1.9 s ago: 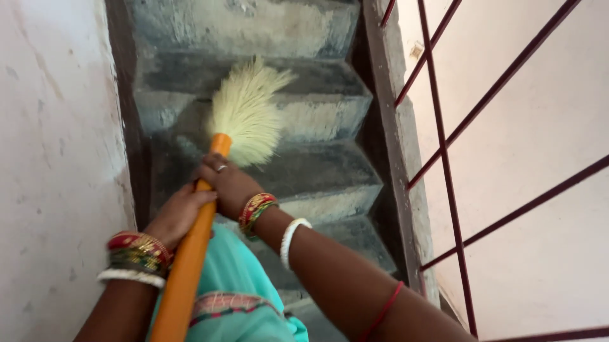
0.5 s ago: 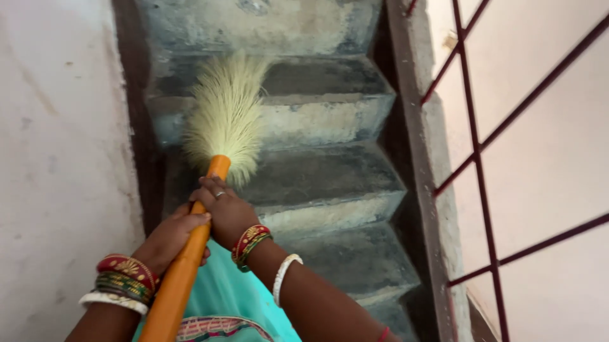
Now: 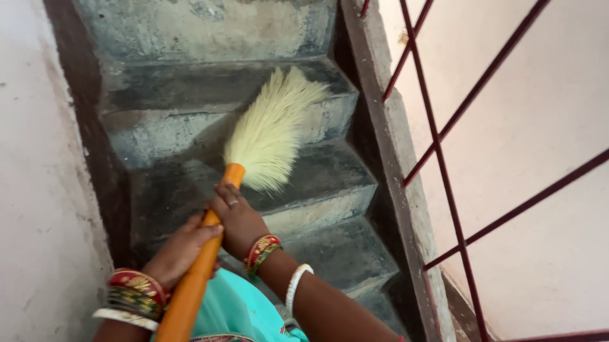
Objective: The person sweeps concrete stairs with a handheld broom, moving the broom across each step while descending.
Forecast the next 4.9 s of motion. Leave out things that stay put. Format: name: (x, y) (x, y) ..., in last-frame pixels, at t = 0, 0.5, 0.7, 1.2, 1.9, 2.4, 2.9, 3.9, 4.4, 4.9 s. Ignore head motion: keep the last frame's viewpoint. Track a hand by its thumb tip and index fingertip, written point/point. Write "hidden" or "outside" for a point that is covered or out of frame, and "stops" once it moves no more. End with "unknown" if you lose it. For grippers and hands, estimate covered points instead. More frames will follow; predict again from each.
broom with orange handle and pale yellow bristles: (231, 178) (210, 167) (253, 163) (171, 172) (195, 165) (233, 161) (176, 173) (186, 170) (215, 161) (192, 167)
left hand: (221, 223)/(218, 212) (203, 212)/(202, 204) (244, 203)/(242, 195) (166, 217)/(166, 213) (184, 214)/(184, 208) (225, 205)/(224, 200) (169, 219)/(172, 217) (176, 215)/(178, 212) (205, 208)/(206, 205) (186, 209)/(189, 208)
right hand: (216, 223)/(210, 202) (201, 212)/(190, 192) (241, 205)/(234, 186) (163, 222)/(152, 205) (179, 213)/(174, 196) (221, 205)/(216, 187) (163, 222)/(156, 206) (173, 217)/(165, 203) (204, 208)/(197, 191) (182, 212)/(174, 198)

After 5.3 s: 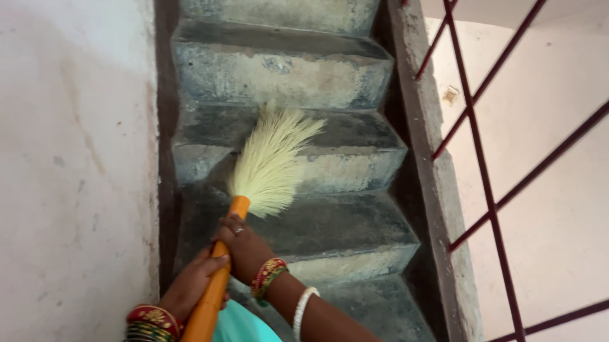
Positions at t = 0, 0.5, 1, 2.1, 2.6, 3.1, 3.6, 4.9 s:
broom with orange handle and pale yellow bristles: (238, 207) (228, 212) (257, 215) (262, 227) (266, 234) (329, 209) (316, 202) (305, 188)
left hand: (226, 253)/(226, 249) (221, 257)/(220, 252) (243, 259)/(243, 258) (241, 278)/(247, 290) (248, 289)/(256, 280) (313, 251)/(320, 247) (305, 258)/(298, 242) (293, 245)/(285, 229)
right hand: (224, 254)/(217, 238) (216, 258)/(209, 244) (242, 259)/(239, 242) (241, 276)/(238, 258) (243, 291)/(239, 268) (311, 249)/(308, 234) (295, 247)/(294, 232) (287, 234)/(287, 214)

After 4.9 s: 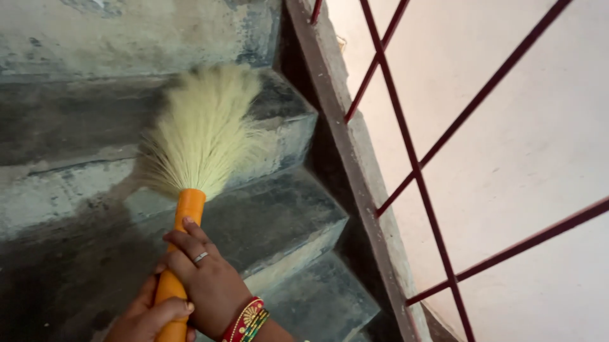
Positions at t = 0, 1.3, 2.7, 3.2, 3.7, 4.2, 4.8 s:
broom with orange handle and pale yellow bristles: (190, 204) (190, 205) (160, 207) (220, 208) (212, 218) (127, 231) (120, 226)
left hand: (193, 296)/(177, 268) (190, 297)/(182, 269) (165, 311)/(151, 273) (225, 304)/(217, 259) (221, 315)/(213, 271) (138, 339)/(128, 291) (134, 341)/(120, 295)
right hand: (175, 296)/(166, 265) (167, 281)/(162, 265) (138, 285)/(130, 270) (195, 284)/(196, 267) (189, 295)/(190, 279) (107, 328)/(98, 314) (102, 324)/(91, 310)

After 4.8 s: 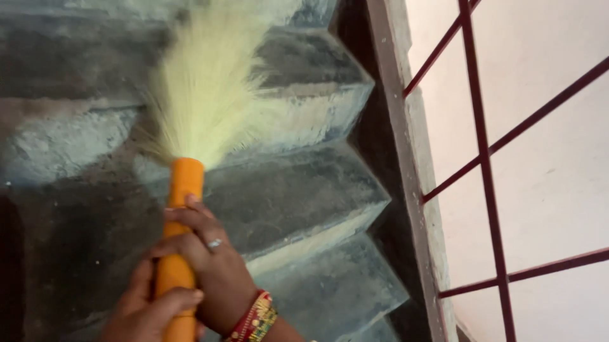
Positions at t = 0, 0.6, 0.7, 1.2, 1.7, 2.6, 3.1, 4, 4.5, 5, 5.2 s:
broom with orange handle and pale yellow bristles: (187, 176) (242, 172) (209, 175) (278, 176) (250, 176) (276, 183) (239, 180) (275, 183) (222, 176) (217, 176) (242, 183)
left hand: (194, 290)/(179, 244) (249, 285)/(228, 238) (218, 289)/(196, 245) (286, 278)/(272, 229) (264, 284)/(246, 235) (275, 286)/(257, 231) (246, 295)/(229, 238) (261, 286)/(244, 238) (235, 294)/(226, 241) (216, 295)/(214, 240) (244, 293)/(230, 242)
right hand: (170, 269)/(163, 254) (217, 259)/(219, 241) (186, 265)/(183, 248) (251, 255)/(263, 237) (234, 260)/(238, 240) (251, 261)/(262, 249) (225, 263)/(226, 250) (252, 259)/(259, 249) (209, 264)/(206, 247) (204, 271)/(202, 254) (226, 273)/(226, 252)

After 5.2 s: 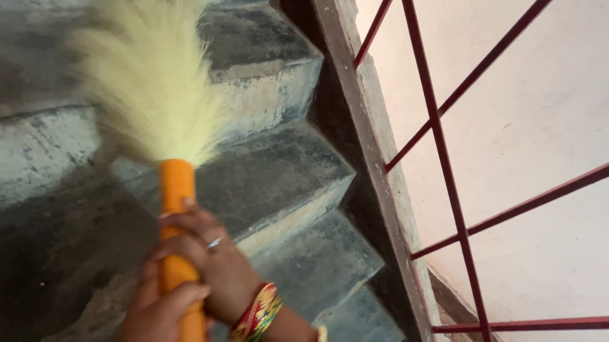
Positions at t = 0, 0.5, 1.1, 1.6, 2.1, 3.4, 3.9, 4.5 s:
broom with orange handle and pale yellow bristles: (177, 177) (158, 180) (195, 178) (224, 178) (162, 179) (63, 299) (33, 323) outside
left hand: (200, 289)/(180, 240) (165, 294)/(150, 251) (197, 294)/(181, 248) (241, 278)/(222, 237) (180, 290)/(157, 247) outside outside outside
right hand: (168, 273)/(162, 253) (146, 275)/(139, 256) (176, 270)/(169, 249) (210, 259)/(206, 238) (154, 276)/(146, 255) outside outside outside

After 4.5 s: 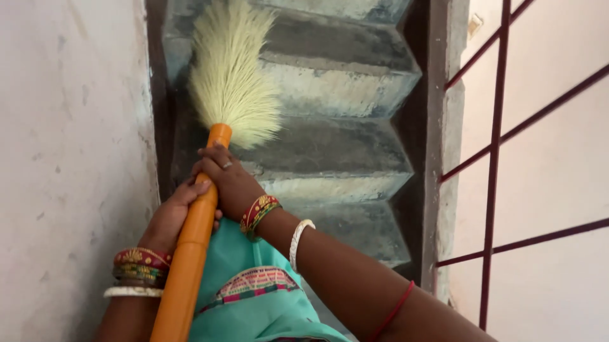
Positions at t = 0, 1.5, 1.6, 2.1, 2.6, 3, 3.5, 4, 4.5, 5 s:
broom with orange handle and pale yellow bristles: (219, 138) (226, 156) (232, 157) (241, 156) (278, 141) (226, 130) (276, 136) (246, 131) (253, 129) (289, 137)
left hand: (204, 182)/(213, 174) (206, 204)/(220, 204) (213, 207)/(224, 208) (217, 204)/(236, 217) (259, 207)/(264, 193) (211, 209)/(208, 186) (264, 206)/(254, 185) (230, 205)/(224, 185) (233, 204)/(225, 179) (272, 195)/(268, 177)
right hand: (207, 187)/(197, 173) (214, 210)/(203, 194) (217, 212)/(208, 196) (224, 216)/(215, 190) (262, 190)/(257, 175) (210, 185)/(201, 167) (261, 183)/(257, 168) (232, 184)/(226, 167) (232, 181)/(228, 163) (272, 179)/(266, 165)

